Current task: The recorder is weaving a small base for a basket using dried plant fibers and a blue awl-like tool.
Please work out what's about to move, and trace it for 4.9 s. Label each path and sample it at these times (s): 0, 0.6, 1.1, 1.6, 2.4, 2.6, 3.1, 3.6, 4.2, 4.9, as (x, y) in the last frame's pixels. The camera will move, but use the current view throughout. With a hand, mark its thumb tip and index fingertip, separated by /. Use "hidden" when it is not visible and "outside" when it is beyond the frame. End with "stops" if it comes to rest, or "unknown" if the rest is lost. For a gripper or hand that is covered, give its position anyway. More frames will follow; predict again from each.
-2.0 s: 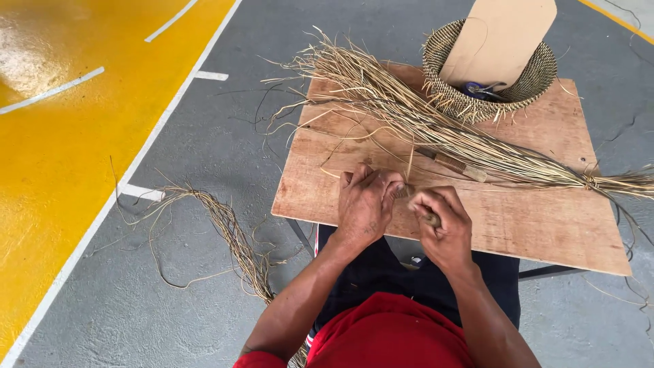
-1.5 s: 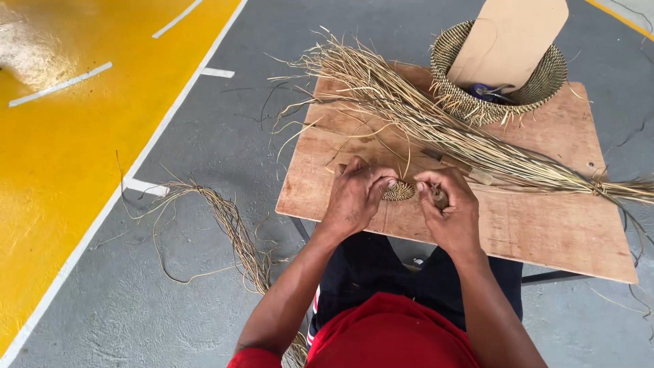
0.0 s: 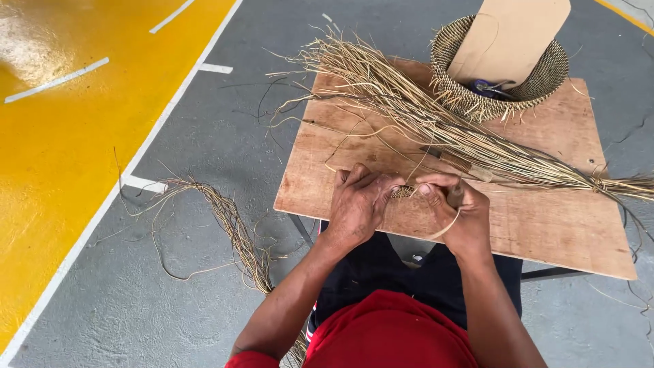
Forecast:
small woven basket base: (401, 192) (405, 202) (411, 202) (409, 203) (409, 203) (409, 203) (397, 206) (399, 189) (392, 191) (394, 183)
blue-handled awl: (454, 197) (445, 197) (439, 205) (448, 213) (472, 246) (539, 233) (427, 225) (441, 198) (424, 196) (413, 217)
long dried weaving strand: (448, 227) (411, 238) (389, 248) (393, 246) (388, 224) (382, 220) (391, 182) (450, 147) (435, 154) (435, 154)
left hand: (391, 192)/(400, 179) (404, 205)/(403, 197) (406, 208)/(407, 204) (407, 216)/(410, 219) (389, 186)/(392, 188) (383, 189)/(386, 189) (388, 164)/(394, 163) (394, 83)/(391, 54) (391, 180)/(393, 175) (390, 183)/(386, 168)
right hand: (422, 187)/(421, 182) (417, 194)/(411, 190) (414, 201)/(406, 184) (420, 212)/(416, 205) (450, 242)/(449, 230) (496, 221)/(500, 214) (417, 231)/(416, 210) (419, 194)/(438, 170) (402, 198)/(412, 188) (403, 219)/(407, 196)

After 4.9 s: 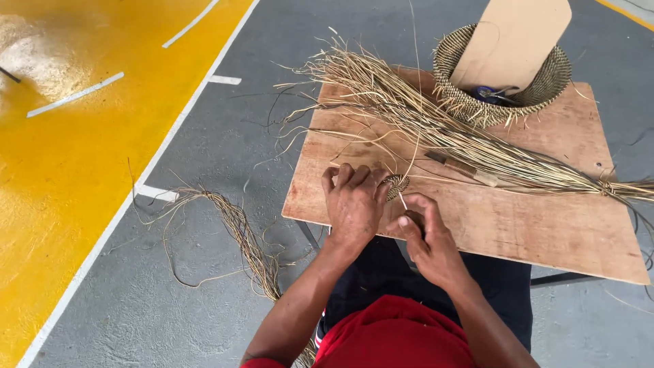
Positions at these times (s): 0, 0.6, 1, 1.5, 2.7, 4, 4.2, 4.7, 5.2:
small woven basket base: (392, 187) (395, 191) (403, 197) (394, 200) (397, 200) (404, 205) stops
blue-handled awl: (414, 220) (408, 227) (411, 236) (416, 235) (420, 220) (426, 225) (423, 229) (425, 223) (425, 224)
left hand: (389, 187)/(385, 172) (396, 196)/(389, 186) (402, 202)/(396, 198) (398, 218)/(387, 187) (400, 207)/(396, 192) (404, 217)/(405, 193) (406, 214)/(406, 193) (407, 213)/(406, 192) (407, 207)/(406, 190)
right hand: (404, 223)/(408, 199) (405, 216)/(405, 200) (405, 223)/(409, 209) (411, 217)/(410, 204) (411, 222)/(410, 200) (414, 226)/(417, 202) (420, 222)/(415, 203) (414, 224)/(416, 199) (416, 226)/(417, 198)

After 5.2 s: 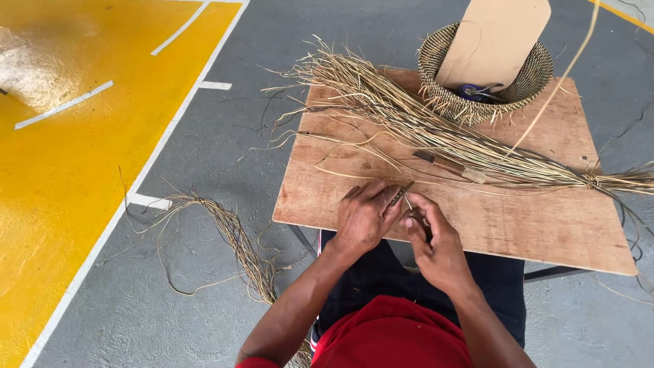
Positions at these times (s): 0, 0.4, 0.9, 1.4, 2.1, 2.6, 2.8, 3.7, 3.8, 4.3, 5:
small woven basket base: (396, 197) (395, 193) (395, 185) (389, 205) (387, 194) (382, 191) (374, 186) (374, 202) (382, 202) (378, 194) (383, 199)
blue-handled awl: (418, 221) (417, 219) (414, 213) (414, 215) (408, 216) (409, 217) (435, 205) (409, 213) (416, 208) (410, 200) (420, 189)
long dried weaving strand: (547, 102) (547, 102) (547, 102) (547, 102) (547, 102) (547, 102) (508, 123) (380, 193) (391, 199) (342, 238) (334, 247)
left hand: (399, 204)/(398, 188) (398, 201)/(397, 184) (395, 195)/(396, 182) (390, 195)/(390, 181) (389, 199)/(384, 189) (385, 197)/(379, 186) (373, 182)/(365, 177) (368, 197)/(370, 189) (372, 200)/(373, 193) (364, 191)/(367, 184) (377, 191)/(380, 187)
right hand: (408, 222)/(409, 195) (407, 221)/(405, 192) (405, 216)/(405, 192) (406, 224)/(401, 197) (399, 224)/(397, 199) (401, 216)/(397, 200) (422, 208)/(423, 193) (390, 206)/(393, 198) (393, 204)/(396, 191) (386, 202)/(387, 188) (390, 197)/(390, 194)

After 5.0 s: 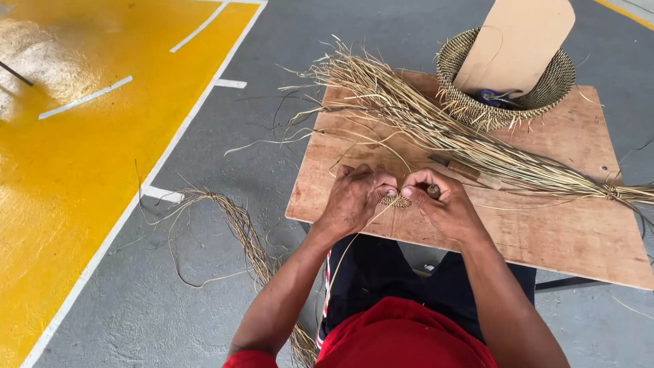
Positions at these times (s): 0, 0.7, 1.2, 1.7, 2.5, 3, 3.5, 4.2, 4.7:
blue-handled awl: (433, 191) (427, 212) (585, 252) (604, 257) (432, 208) (433, 209) (431, 213) (426, 216) (436, 199)
long dried weaving strand: (353, 240) (406, 176) (437, 220) (478, 278) (461, 214) (463, 215) (460, 215) (456, 223) (426, 180)
left hand: (390, 191)/(393, 187) (399, 187)/(396, 180) (393, 189)/(390, 181) (384, 194)/(391, 184) (389, 202)/(393, 192) (388, 203)/(392, 193) (387, 204)/(392, 194) (384, 206)/(389, 196) (385, 192)/(385, 189)
right hand: (402, 198)/(402, 195) (409, 198)/(408, 191) (620, 249)/(615, 236) (571, 207)/(562, 199) (412, 184)/(411, 180) (412, 185)/(411, 181) (411, 189)/(409, 183) (403, 194)/(397, 193) (416, 190)/(410, 181)

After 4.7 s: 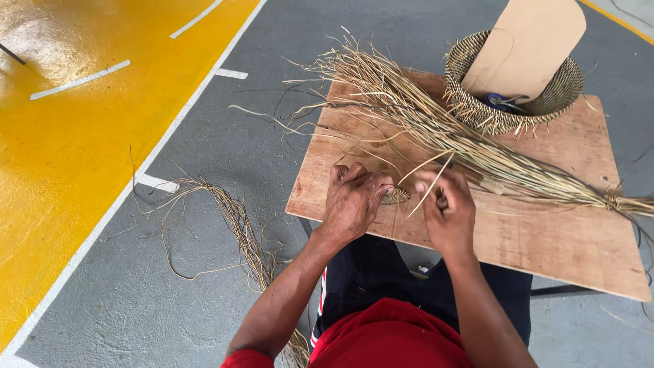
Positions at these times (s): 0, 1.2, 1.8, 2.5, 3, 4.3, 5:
blue-handled awl: (441, 201) (552, 312) (430, 238) (492, 299) (533, 320) (409, 217) (424, 182)
long dried weaving strand: (434, 182) (472, 132) (443, 178) (457, 105) (481, 290) (445, 272) (455, 132)
right hand: (421, 192)/(416, 182) (486, 275)/(479, 266) (411, 220)/(407, 213) (482, 282)/(480, 278) (608, 364)/(596, 344) (391, 204)/(396, 194) (402, 177)/(400, 177)

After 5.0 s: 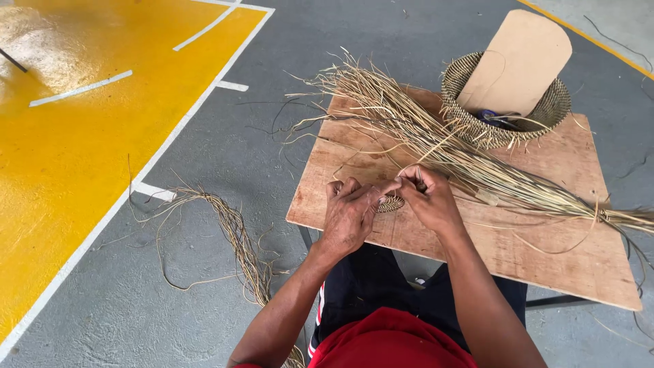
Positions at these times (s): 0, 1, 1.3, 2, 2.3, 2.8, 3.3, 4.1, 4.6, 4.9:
blue-handled awl: (419, 186) (423, 234) (421, 232) (417, 228) (430, 214) (427, 215) (426, 220) (424, 219) (427, 201) (418, 230)
long dried weaving strand: (450, 138) (436, 199) (421, 218) (385, 264) (462, 227) (459, 227) (465, 228) (467, 227) (438, 207) (456, 203)
left hand: (380, 200)/(395, 185) (389, 192)/(388, 186) (391, 189)/(389, 185) (390, 192)/(389, 185) (386, 194)/(387, 188) (387, 198)/(387, 191) (383, 200)/(387, 192) (384, 202)/(386, 193) (382, 197)/(390, 185) (387, 192)/(389, 184)
right hand: (398, 181)/(396, 181) (419, 220)/(418, 216) unknown

